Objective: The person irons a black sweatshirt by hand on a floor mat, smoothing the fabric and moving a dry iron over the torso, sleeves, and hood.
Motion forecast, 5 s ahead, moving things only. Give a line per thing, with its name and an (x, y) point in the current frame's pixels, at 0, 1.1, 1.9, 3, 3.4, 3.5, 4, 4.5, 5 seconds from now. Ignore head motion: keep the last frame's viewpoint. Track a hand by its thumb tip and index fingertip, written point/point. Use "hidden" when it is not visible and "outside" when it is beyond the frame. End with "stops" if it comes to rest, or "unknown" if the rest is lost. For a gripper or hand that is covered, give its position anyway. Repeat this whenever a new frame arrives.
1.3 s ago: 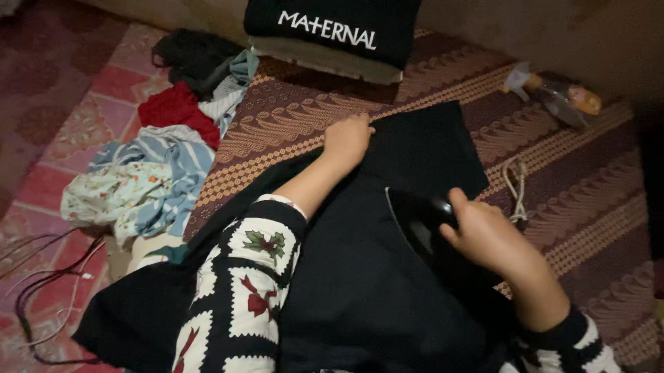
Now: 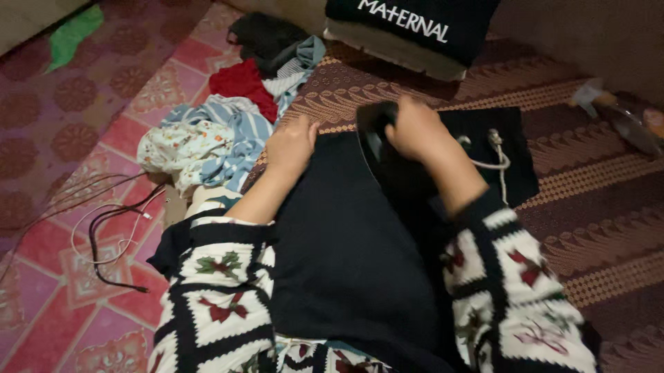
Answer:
black clothes iron: (394, 155) (331, 208) (295, 195) (395, 176) (370, 167) (366, 146) (409, 178) (505, 183) (502, 142)
black sweatshirt: (348, 243) (328, 261) (333, 247) (351, 252) (341, 256) (339, 257) (360, 251) (385, 251) (410, 271)
left hand: (317, 126)/(304, 130) (245, 182)/(231, 189) (197, 184)/(187, 189) (338, 135)/(324, 136) (325, 131)/(317, 136) (323, 129)/(316, 133) (322, 130)/(313, 136) (321, 128)/(312, 132) (431, 125)/(412, 123)
right hand: (390, 131)/(406, 110) (331, 204)/(330, 181) (302, 190)/(296, 167) (399, 155)/(414, 138) (378, 139)/(389, 124) (374, 119)/(383, 104) (409, 160)/(426, 144) (519, 167)/(535, 147) (522, 126)/(533, 104)

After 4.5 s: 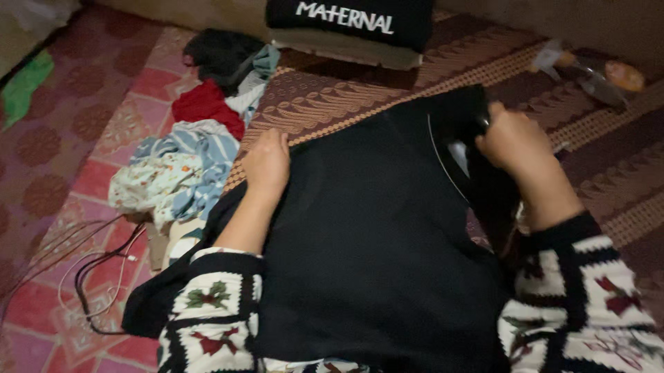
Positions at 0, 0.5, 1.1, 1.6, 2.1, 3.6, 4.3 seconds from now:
black clothes iron: (472, 157) (461, 118) (503, 143) (487, 157) (471, 128) (487, 123) (565, 156)
black sweatshirt: (363, 243) (391, 259) (402, 247) (401, 246) (400, 241) (395, 240) (402, 245)
left hand: (285, 135)/(277, 140) (392, 114)/(374, 114) (395, 104)/(382, 108) (392, 106)/(384, 104) (391, 105)/(386, 104) (375, 93)/(367, 96) (400, 104)/(389, 100)
right hand: (481, 139)/(494, 118) (477, 100)/(484, 77) (521, 125)/(536, 105) (500, 137)/(510, 118) (482, 110)/(492, 89) (499, 104)/(505, 84) (601, 126)/(603, 119)

